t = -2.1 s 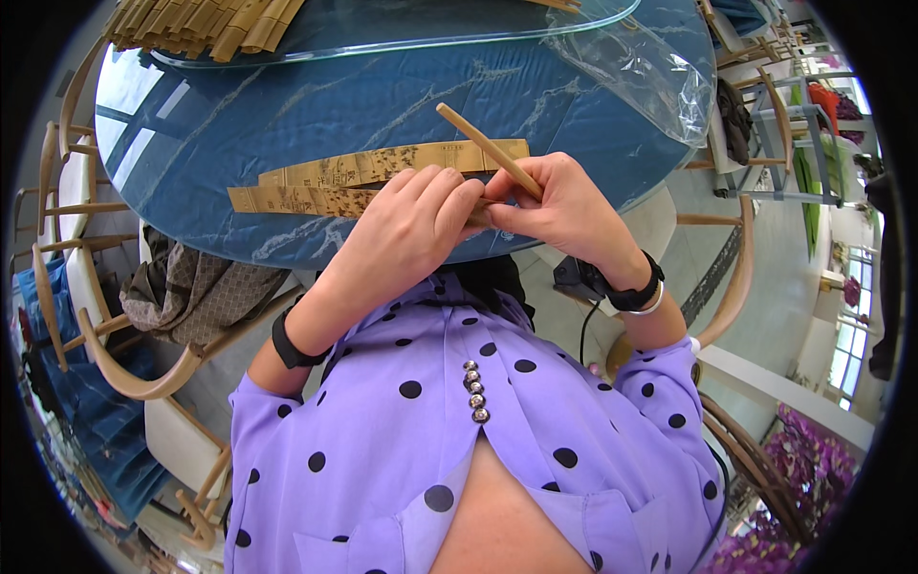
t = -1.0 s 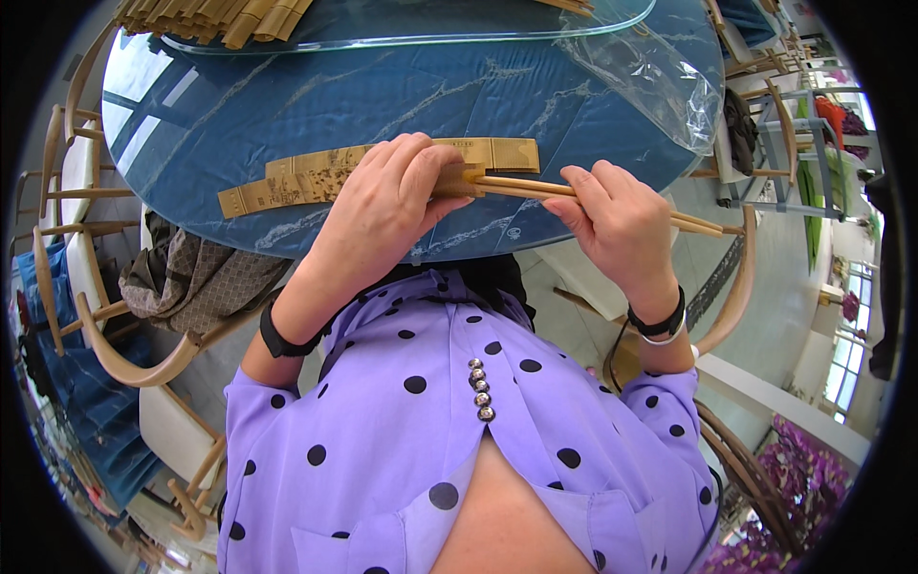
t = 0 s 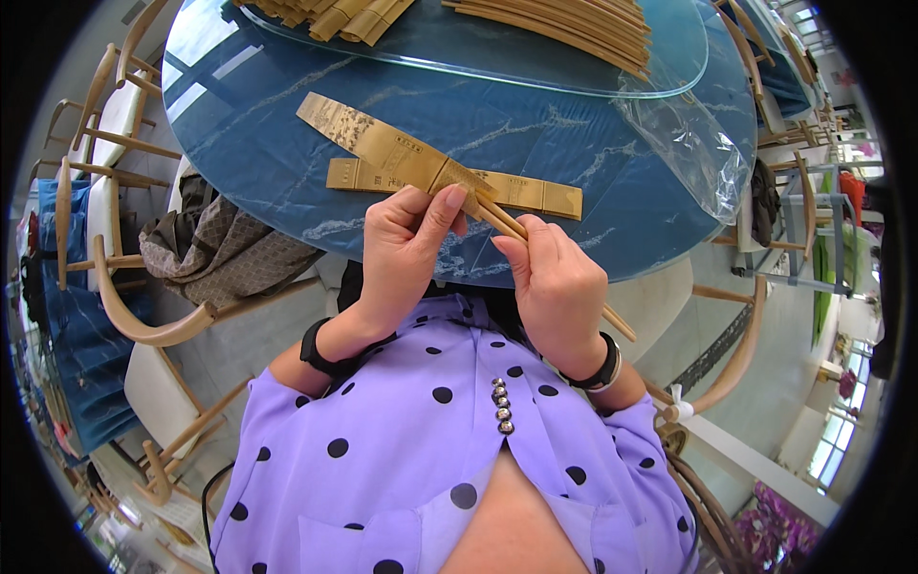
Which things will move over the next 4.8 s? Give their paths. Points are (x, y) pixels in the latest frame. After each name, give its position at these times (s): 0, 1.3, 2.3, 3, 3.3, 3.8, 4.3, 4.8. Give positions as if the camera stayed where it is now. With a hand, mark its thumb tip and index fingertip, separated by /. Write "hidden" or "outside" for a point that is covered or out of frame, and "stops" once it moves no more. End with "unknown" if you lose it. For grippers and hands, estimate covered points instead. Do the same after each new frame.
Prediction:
gold paper chopstick sleeve: (400, 155) (300, 127) (325, 128) (350, 124) (376, 143) (401, 164) (418, 177) (416, 178)
pair of wooden chopsticks: (548, 263) (479, 207) (477, 208) (461, 194) (454, 184) stops
left hand: (454, 187)/(462, 219) (337, 131)/(375, 142) (392, 152)/(436, 164) (401, 155)/(424, 136) (390, 149)/(422, 139) (396, 157)/(428, 146) (395, 155)/(430, 148) (366, 148)/(400, 140)
right hand: (489, 241)/(524, 219) (601, 239)/(573, 260) (582, 266)/(584, 305) (578, 263)/(579, 302) (586, 263)/(585, 301) (583, 265)/(582, 305) (584, 263)/(582, 303) (598, 264)/(575, 290)

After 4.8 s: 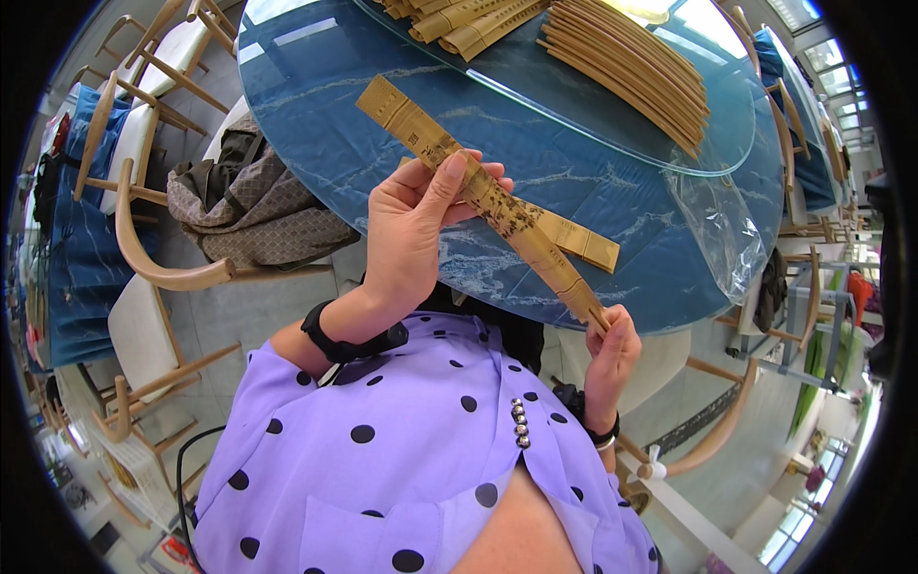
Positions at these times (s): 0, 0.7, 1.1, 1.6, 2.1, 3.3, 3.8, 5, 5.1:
gold paper chopstick sleeve: (491, 199) (520, 242) (499, 224) (476, 213) (481, 216) (493, 205) outside hidden hidden
pair of wooden chopsticks: (503, 211) (526, 250) (502, 235) (480, 226) (481, 227) hidden hidden hidden hidden
left hand: (455, 159)/(482, 160) (492, 215)/(504, 215) (464, 184)/(478, 188) (466, 155)/(493, 147) (490, 161)/(510, 150) (506, 174)/(524, 165) outside (486, 250)/(508, 206) (492, 249)/(513, 208)
right hand: (622, 315)/(593, 335) (646, 324)/(617, 339) (613, 329)/(595, 336) (501, 360)/(526, 342) (472, 357)/(502, 343) (480, 342)/(477, 335) (532, 303)/(553, 291) (621, 109)/(633, 101) (621, 111)/(634, 104)

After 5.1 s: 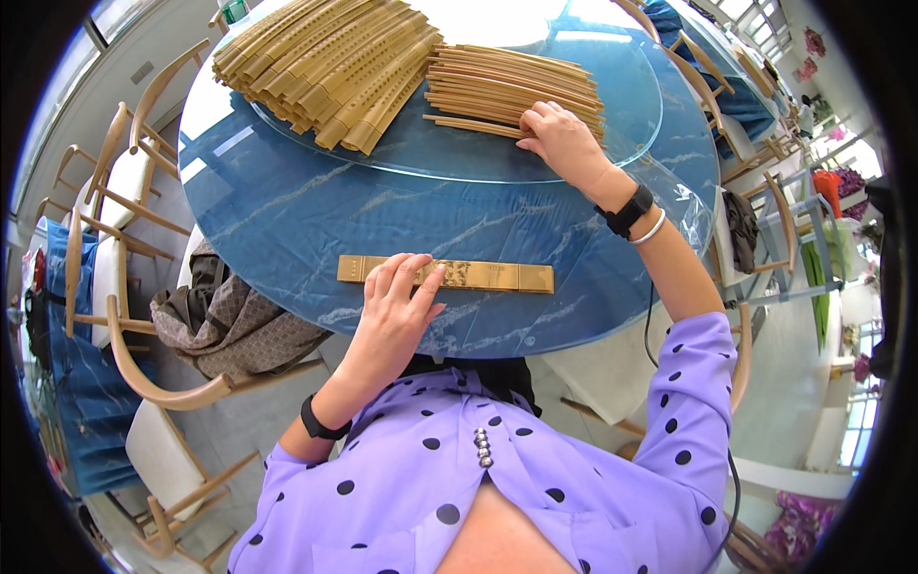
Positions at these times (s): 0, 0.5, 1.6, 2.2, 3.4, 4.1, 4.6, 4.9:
gold paper chopstick sleeve: (448, 274) (448, 274) (448, 274) (447, 272) (423, 307) (418, 314) (419, 307) (411, 303)
pair of wooden chopsticks: (512, 132) (516, 144) (505, 328) (584, 291) (552, 304) (548, 309) (557, 306) (596, 303)
left hand: (438, 309)/(443, 269) (439, 292)/(441, 246) (338, 294)/(419, 216) (466, 288)/(470, 256) (508, 348)/(515, 297) (506, 349)/(508, 313) (505, 339)/(505, 309) (498, 333)/(498, 296)
right hand: (520, 142)/(530, 130) (522, 152)/(530, 145) (487, 338)/(487, 316) (567, 294)/(571, 286) (521, 333)/(518, 331) (511, 333)/(511, 332) (522, 320)/(524, 322) (579, 314)/(594, 299)

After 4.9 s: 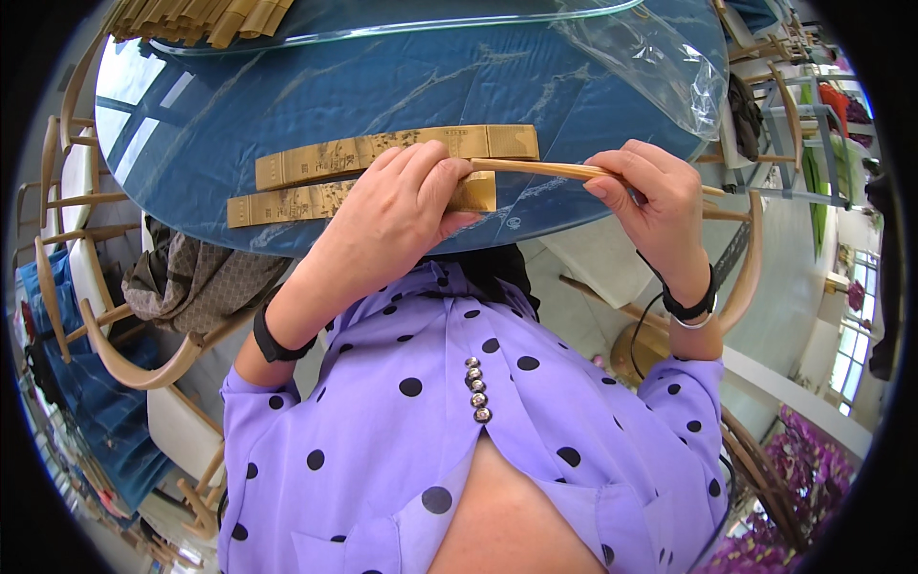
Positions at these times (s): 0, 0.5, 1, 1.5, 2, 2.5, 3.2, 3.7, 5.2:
gold paper chopstick sleeve: (351, 198) (348, 199) (338, 196) (299, 156) (307, 136) (308, 134) (275, 138) (278, 140) (316, 153)
pair of wooden chopsticks: (600, 174) (616, 199) (576, 197) (505, 210) (497, 211) (482, 213) (458, 205) (455, 209) (444, 196)
left hand: (469, 219)/(463, 171) (465, 217)/(461, 168) (477, 203)/(440, 135) (348, 167)/(393, 165) (371, 159)/(416, 160) (381, 165)/(425, 164) (340, 157)/(391, 151) (337, 161)/(384, 151) (325, 156)/(364, 140)
right hand: (578, 188)/(596, 168) (584, 212)/(601, 178) (547, 212)/(560, 185) (493, 227)/(501, 186) (477, 224)/(488, 182) (468, 227)/(477, 184) (519, 258)/(520, 221) (512, 256)/(511, 221) (504, 253)/(513, 219)

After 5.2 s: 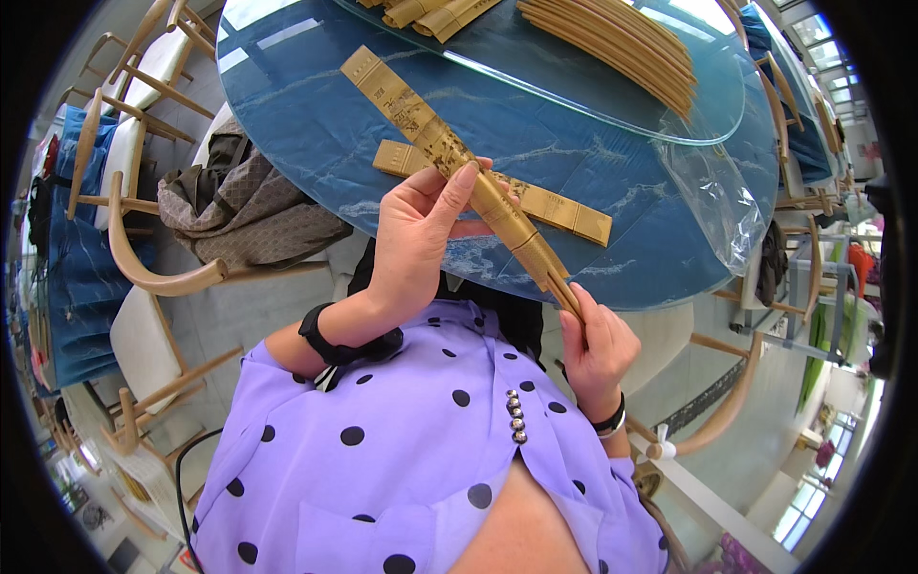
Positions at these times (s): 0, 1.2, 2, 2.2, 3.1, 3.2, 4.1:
gold paper chopstick sleeve: (456, 162) (449, 162) (461, 181) (458, 182) (455, 179) (459, 182) (450, 164)
pair of wooden chopsticks: (528, 244) (520, 224) (507, 232) (503, 231) (479, 200) (482, 203) (455, 179)
left hand: (466, 169)/(494, 171) (462, 166)/(486, 170) (452, 162)/(479, 164) (437, 150)/(464, 156) (428, 143)/(466, 146) (429, 143)/(463, 148) (433, 114)/(467, 109)
right hand: (557, 308)/(576, 283) (570, 305)/(585, 300) (550, 309)/(568, 297) (555, 309)/(577, 288) (563, 304)/(573, 286) (561, 308)/(573, 293) (508, 317)/(508, 300)

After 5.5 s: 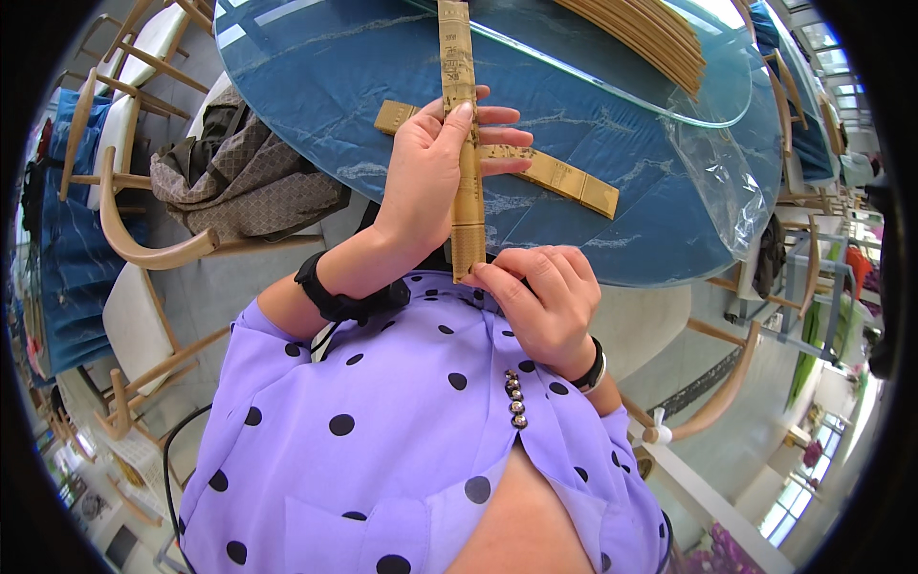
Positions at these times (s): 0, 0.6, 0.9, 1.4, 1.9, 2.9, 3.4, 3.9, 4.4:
gold paper chopstick sleeve: (463, 143) outside outside outside hidden hidden hidden hidden hidden
wooden chopstick: hidden hidden hidden hidden (619, 32) (618, 37) (615, 52) (588, 138) (603, 158)
wooden chopstick: hidden hidden hidden hidden (616, 38) (613, 55) (595, 130) (595, 130) (588, 165)
left hand: (465, 99)/(491, 92) outside unknown
right hand: (476, 285)/(484, 264) (470, 304)/(504, 284) (534, 273)/(558, 270) (626, 210)/(644, 216) (621, 46)/(632, 40) (643, 49)/(642, 45) (615, 63)/(626, 65) (584, 153)/(605, 145) (605, 179)/(622, 167)

